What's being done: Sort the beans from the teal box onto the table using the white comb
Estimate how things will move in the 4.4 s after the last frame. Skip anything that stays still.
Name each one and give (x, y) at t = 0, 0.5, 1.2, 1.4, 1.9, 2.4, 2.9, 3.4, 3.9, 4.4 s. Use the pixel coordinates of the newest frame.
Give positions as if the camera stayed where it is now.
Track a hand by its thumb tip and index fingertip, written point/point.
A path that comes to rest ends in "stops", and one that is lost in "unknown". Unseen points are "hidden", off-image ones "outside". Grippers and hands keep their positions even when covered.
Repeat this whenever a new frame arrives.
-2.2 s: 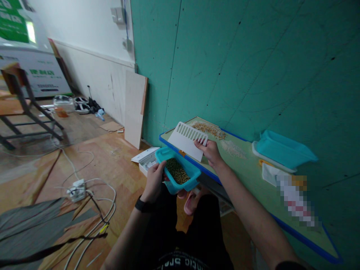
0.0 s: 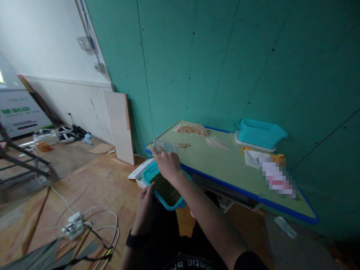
white slotted comb: (162, 147) (172, 152) (192, 151) (202, 145) (207, 139) (198, 143) (196, 141) (203, 135) (215, 131) (196, 140)
right hand: (159, 155)/(153, 148) (179, 164)/(165, 154) (206, 161)/(193, 151) (210, 153)/(202, 143) (211, 146)/(208, 135) (200, 144)/(200, 135) (199, 141)/(199, 134) (205, 133)/(207, 130) (217, 129)/(219, 128) (198, 141)/(198, 136)

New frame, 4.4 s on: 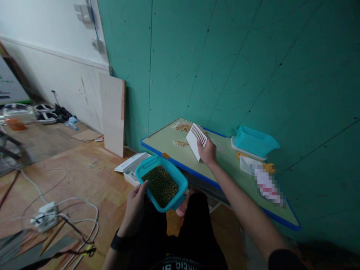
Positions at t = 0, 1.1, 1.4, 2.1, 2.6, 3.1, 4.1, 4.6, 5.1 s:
teal box of beans: (161, 183) (162, 181) (164, 180) (168, 178) (167, 179) (167, 178) (167, 179) (168, 175) (167, 175)
white slotted comb: (196, 140) (215, 144) (205, 134) (189, 135) (187, 137) (186, 137) (181, 140) (178, 143) (175, 148)
left hand: (151, 181)/(148, 191) (152, 180)/(152, 185) (153, 177)/(154, 184) (162, 174)/(159, 184) (159, 177)/(159, 184) (160, 177)/(160, 182) (160, 177)/(160, 184) (159, 170)/(157, 179) (159, 168)/(156, 177)
right hand: (199, 141)/(199, 136) (219, 144)/(220, 140) (208, 135)/(209, 135) (195, 133)/(196, 134) (193, 134)/(194, 135) (191, 135)/(193, 137) (187, 138)/(189, 139) (184, 145)/(186, 143) (180, 152)/(180, 152)

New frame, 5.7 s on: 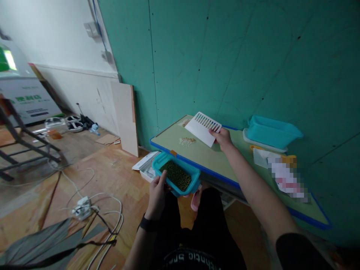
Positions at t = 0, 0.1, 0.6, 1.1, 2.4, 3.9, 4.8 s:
teal box of beans: (176, 174) (175, 174) (176, 174) (176, 174) (176, 175) (181, 179) (184, 180)
white slotted comb: (203, 128) (204, 129) (201, 134) (198, 134) (194, 137) stops
left hand: (167, 171)/(166, 181) (166, 172)/(166, 181) (167, 173)/(165, 183) (167, 173)/(168, 182) (167, 173)/(168, 180) (171, 176)/(172, 185) (175, 177)/(176, 185)
right hand: (207, 129)/(209, 129) (208, 130)/(210, 130) (205, 134)/(207, 134) (204, 135)/(206, 134) (199, 136)/(202, 136) stops

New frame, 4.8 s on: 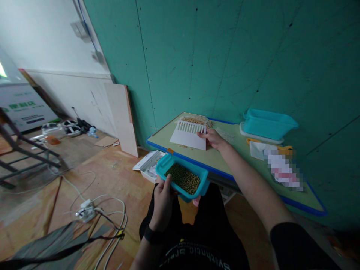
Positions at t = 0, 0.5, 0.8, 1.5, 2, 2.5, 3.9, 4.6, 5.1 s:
teal box of beans: (182, 177) (182, 177) (182, 177) (183, 176) (183, 176) (185, 177) (177, 176) (169, 170) (169, 170)
white slotted comb: (189, 135) (188, 136) (188, 137) (186, 139) (186, 141) (190, 142) (199, 149) (193, 136) (189, 136)
left hand: (172, 175)/(174, 182) (172, 175)/(174, 179) (172, 175)/(174, 179) (173, 174)/(175, 181) (173, 174)/(176, 178) (175, 175)/(175, 182) (166, 171)/(166, 180) (160, 165)/(161, 174) (160, 166)/(161, 176)
right hand: (196, 135)/(197, 134) (195, 135)/(196, 135) (194, 136)/(196, 135) (192, 137)/(194, 138) (192, 139)/(195, 139) (197, 144)/(199, 143) (205, 153)/(207, 151) (197, 139)/(200, 139) (193, 138)/(196, 137)

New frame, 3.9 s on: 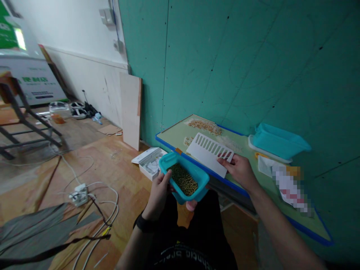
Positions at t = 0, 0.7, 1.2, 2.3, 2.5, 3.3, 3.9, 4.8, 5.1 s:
teal box of beans: (183, 177) (177, 169) (176, 170) (176, 170) (175, 170) (173, 168) (178, 174) stops
white slotted comb: (210, 154) (203, 140) (199, 139) (195, 141) (193, 141) (188, 144) (201, 137) (197, 142) (196, 143)
left hand: (174, 171)/(171, 179) (169, 163)/(167, 173) (169, 164)/(167, 174) (167, 164)/(165, 173) (166, 163)/(165, 171) (163, 159)/(162, 168) (168, 167)/(166, 178) stops
right hand: (217, 159)/(217, 157) (209, 144)/(210, 144) (204, 142)/(206, 142) (199, 144)/(200, 143) (198, 144)/(199, 144) (194, 148)/(195, 148) (207, 142)/(210, 143) (205, 145)/(207, 147) (205, 146)/(206, 147)

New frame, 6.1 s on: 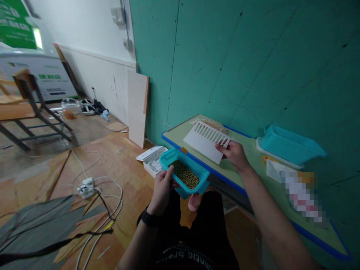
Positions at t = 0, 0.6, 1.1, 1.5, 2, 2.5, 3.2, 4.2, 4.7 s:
white slotted comb: (206, 141) (218, 135) (215, 136) (211, 137) (210, 138) (210, 138) (206, 140) (204, 141) (204, 142)
right hand: (215, 145)/(215, 145) (224, 137)/(227, 138) (219, 137)/(222, 139) (217, 139)/(219, 140) (217, 139)/(219, 140) (216, 139)/(219, 141) (213, 141)/(215, 142) stops

